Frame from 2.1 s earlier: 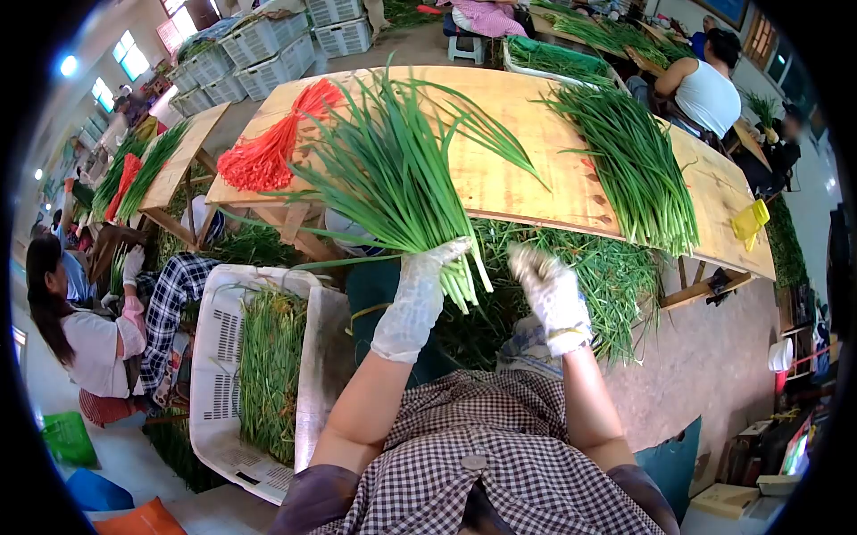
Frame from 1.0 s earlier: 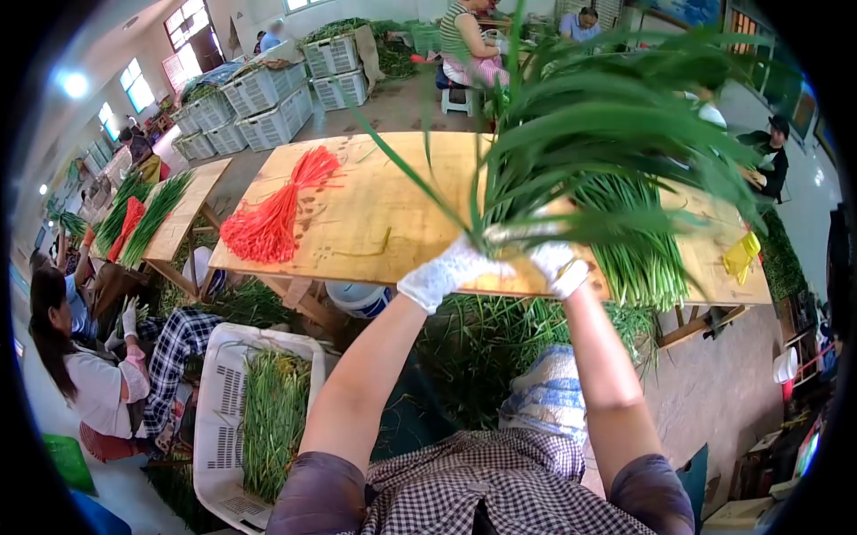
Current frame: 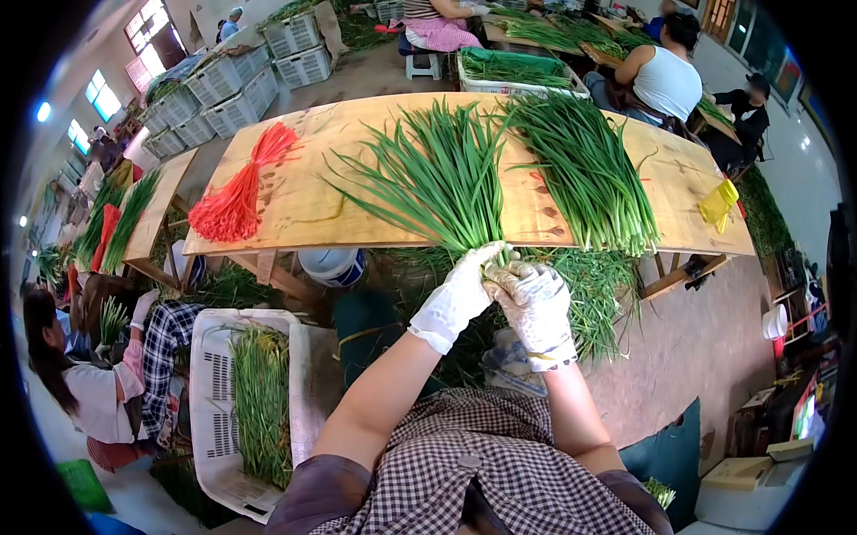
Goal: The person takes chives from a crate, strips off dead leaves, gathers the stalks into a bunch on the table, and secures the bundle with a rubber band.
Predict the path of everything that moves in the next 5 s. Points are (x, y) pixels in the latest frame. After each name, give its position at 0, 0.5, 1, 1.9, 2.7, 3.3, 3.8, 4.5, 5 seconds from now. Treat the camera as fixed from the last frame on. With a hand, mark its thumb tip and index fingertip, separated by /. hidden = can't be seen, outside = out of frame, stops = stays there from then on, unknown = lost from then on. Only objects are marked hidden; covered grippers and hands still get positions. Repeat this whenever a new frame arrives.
small bunch of green chives: (453, 190) (463, 184) (464, 184) (452, 189) (457, 191) (464, 191) (471, 185) (482, 223) (567, 122)
left hand: (492, 244)/(505, 245) (483, 229)/(511, 237) (480, 229)/(509, 232) (478, 242)/(490, 241) (502, 266)/(500, 253) (515, 251)/(530, 245) (502, 285)/(512, 269) (368, 275)/(339, 257) (538, 186)/(498, 142)
right hand: (496, 285)/(499, 270) (518, 324)/(521, 322) (524, 276)/(524, 266) (502, 251)/(533, 223) (512, 246)/(526, 234) (541, 257)/(539, 224) (477, 274)/(502, 241) (515, 314)/(512, 297) (493, 184)/(494, 172)

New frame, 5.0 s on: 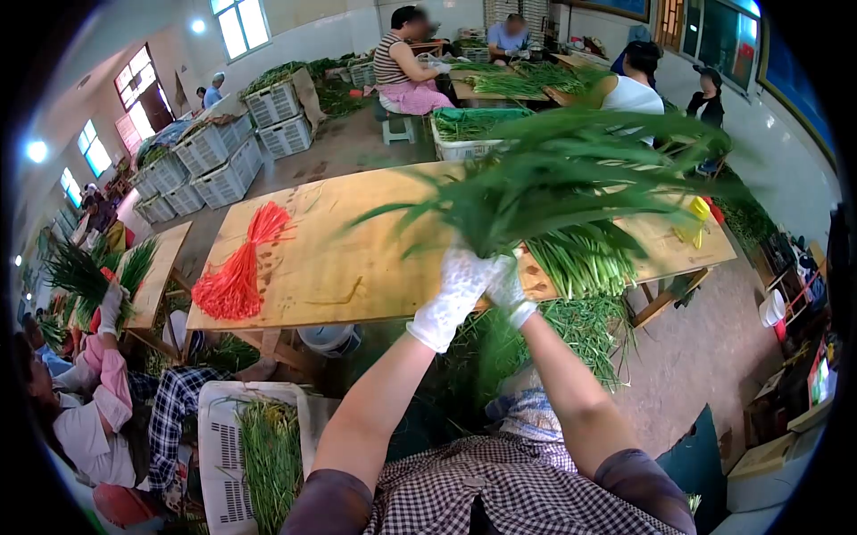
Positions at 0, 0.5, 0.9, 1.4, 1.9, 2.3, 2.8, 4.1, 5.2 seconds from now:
small bunch of green chives: (536, 187) (564, 118) (586, 201) hidden hidden hidden hidden hidden hidden
left hand: (514, 254)/(476, 217) (553, 103)/(525, 99) (559, 167)/(540, 149) (618, 235)/(619, 231) (614, 240)/(615, 241) (613, 238)/(616, 239) (619, 232)/(621, 224) (615, 233)/(615, 226) (620, 242)/(618, 239)
right hand: (475, 255)/(475, 243) (598, 195)/(606, 176) (588, 232)/(616, 226) (650, 234)/(652, 238) (634, 233)/(634, 230) (633, 239)/(634, 239) (646, 226)/(637, 227) (644, 247)/(644, 245) (631, 258)/(632, 250)

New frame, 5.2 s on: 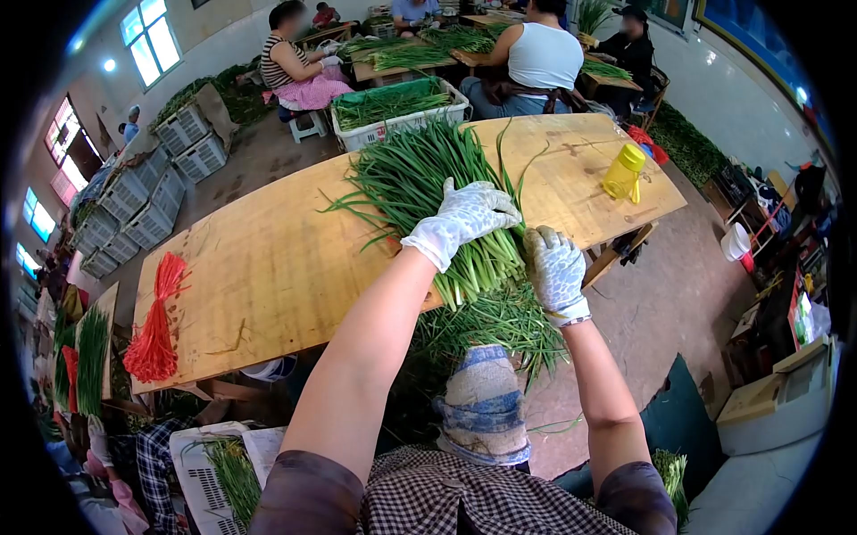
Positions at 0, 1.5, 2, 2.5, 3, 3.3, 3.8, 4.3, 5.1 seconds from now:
red plastic tie: hidden (534, 209) (530, 206) (529, 207) (528, 208) (530, 202) (473, 206) (467, 207) (456, 209)
left hand: (516, 226)/(516, 220) (389, 256)/(383, 252) (398, 249)/(391, 250) (400, 244)/(397, 244) (398, 233)/(401, 235) (397, 221)/(403, 218) (463, 227)/(439, 216) (459, 234)/(462, 216) (448, 213)/(439, 191)
right hand: (532, 245)/(533, 234) (531, 218)/(531, 200) (528, 217)/(524, 205) (527, 219)/(522, 207) (526, 218)/(522, 207) (522, 209)/(518, 202) (478, 211)/(480, 205) (460, 221)/(460, 212) (458, 222)/(466, 192)

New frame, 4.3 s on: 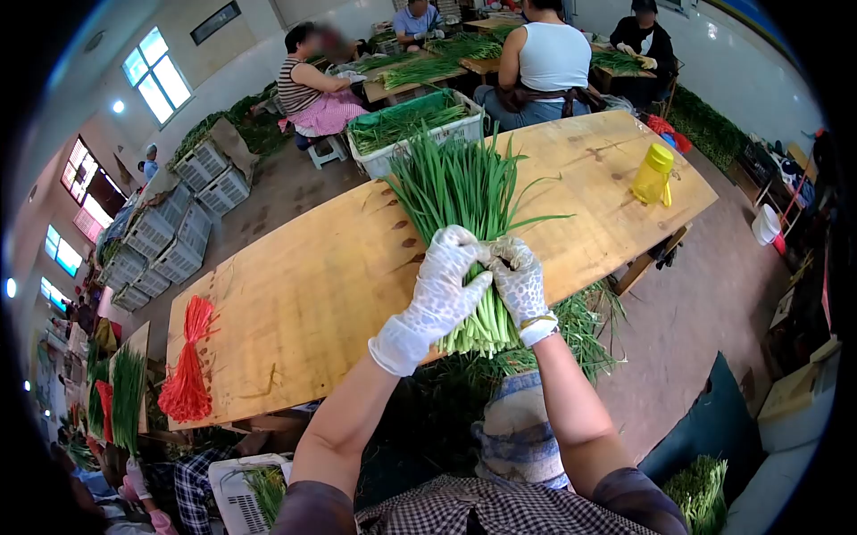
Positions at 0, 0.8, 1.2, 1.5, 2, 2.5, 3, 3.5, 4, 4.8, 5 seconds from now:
large bundle of green chives: (466, 238) (470, 242) (474, 242) (474, 242) (470, 239) (462, 250) (232, 238) (179, 263) (241, 239) (380, 295) (393, 285)
red plastic tie: (489, 242) (478, 245) (477, 246) (481, 249) (496, 247) (469, 246) (251, 330) (196, 360) (253, 378) (331, 305) (344, 305)
left hand: (483, 274)/(484, 255) (470, 250)/(458, 227) (468, 251)/(448, 235) (472, 255)/(460, 241) (501, 286)/(494, 222) (443, 264)/(434, 257) (200, 347)/(192, 249) (139, 302)/(134, 243) (220, 338)/(181, 250) (308, 419)/(249, 354) (353, 350)/(304, 275)
right hand: (484, 257)/(483, 247) (481, 259)/(487, 225) (481, 260)/(482, 228) (481, 261)/(480, 239) (527, 235)/(520, 232) (485, 257)/(481, 262) (253, 375)/(254, 251) (153, 324)/(143, 272) (240, 339)/(248, 270) (349, 327)/(348, 299) (340, 306)/(343, 289)

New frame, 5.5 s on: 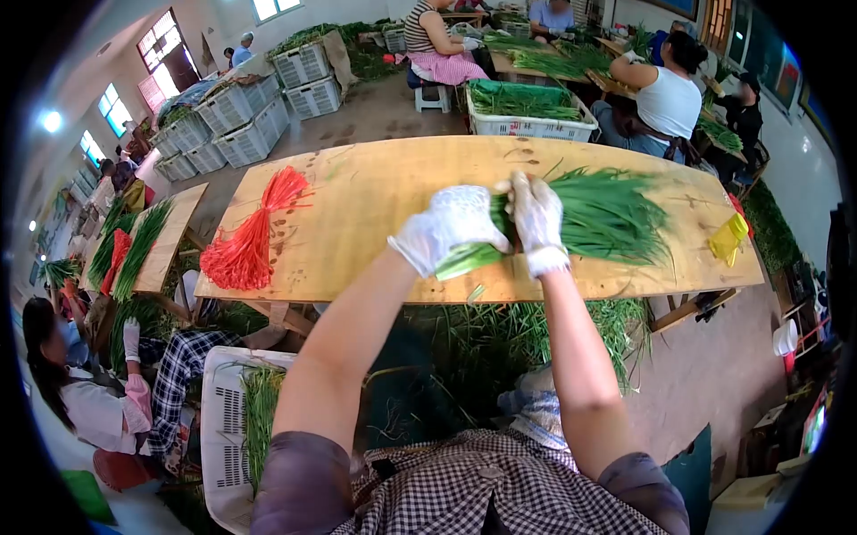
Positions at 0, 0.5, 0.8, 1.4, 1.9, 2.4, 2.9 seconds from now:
large bundle of green chives: (549, 221) (541, 209) (541, 214) (522, 193) (533, 211) (520, 198) (527, 199)
red plastic tie: (513, 226) (508, 234) (508, 236) (510, 216) (512, 201) (488, 214) (487, 229)
left hand: (504, 256)/(490, 209) (479, 259)/(464, 188) (490, 258)/(472, 207) (473, 250)/(442, 197) (479, 266)/(452, 186) (484, 248)/(465, 197) (476, 275)/(440, 204)
right hand: (517, 175)/(509, 190) (489, 178)/(483, 191) (511, 187)/(504, 213) (467, 147)/(458, 156) (487, 194)/(480, 187) (585, 121)/(574, 113) (480, 197)/(475, 184)

